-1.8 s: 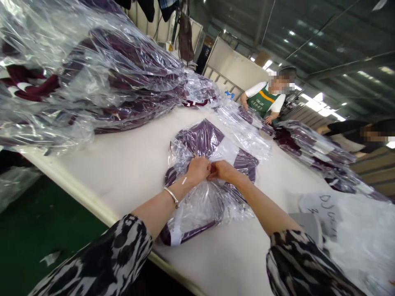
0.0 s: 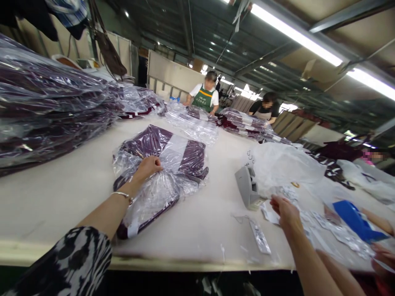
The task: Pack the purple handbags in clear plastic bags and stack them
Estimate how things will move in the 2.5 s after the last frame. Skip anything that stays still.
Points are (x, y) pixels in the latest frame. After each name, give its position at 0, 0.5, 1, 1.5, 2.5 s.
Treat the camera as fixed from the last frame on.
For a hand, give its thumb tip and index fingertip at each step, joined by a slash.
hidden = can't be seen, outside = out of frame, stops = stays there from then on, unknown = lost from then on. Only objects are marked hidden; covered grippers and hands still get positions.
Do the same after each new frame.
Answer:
left hand: (160, 168)/(158, 168) (159, 170)/(158, 169) (157, 171)/(158, 169) (154, 170)/(156, 168) (90, 160)/(107, 147)
right hand: (268, 198)/(271, 201) (262, 218)/(270, 218) (162, 176)/(167, 177) (158, 174)/(160, 168) (205, 163)/(195, 156)

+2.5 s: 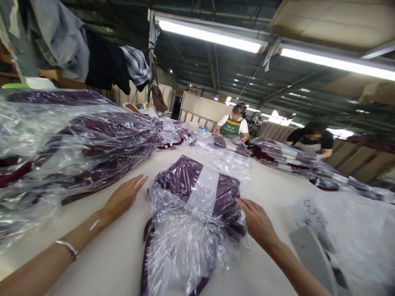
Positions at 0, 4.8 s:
purple handbag in clear plastic bag: (193, 212) (199, 183)
purple handbag in clear plastic bag: (93, 138) (86, 143)
left hand: (132, 191)/(147, 178) (105, 230)/(111, 213)
right hand: (248, 212)/(235, 199) (110, 115)/(112, 117)

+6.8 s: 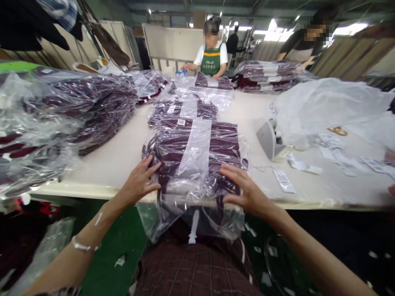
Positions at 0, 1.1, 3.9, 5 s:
purple handbag in clear plastic bag: (194, 158) (187, 155) stops
white hang tag: (283, 180) hidden (222, 220) (225, 203)
right hand: (224, 195)/(222, 172) (267, 169)/(261, 169) (214, 182)/(217, 178) (218, 178)/(218, 179)

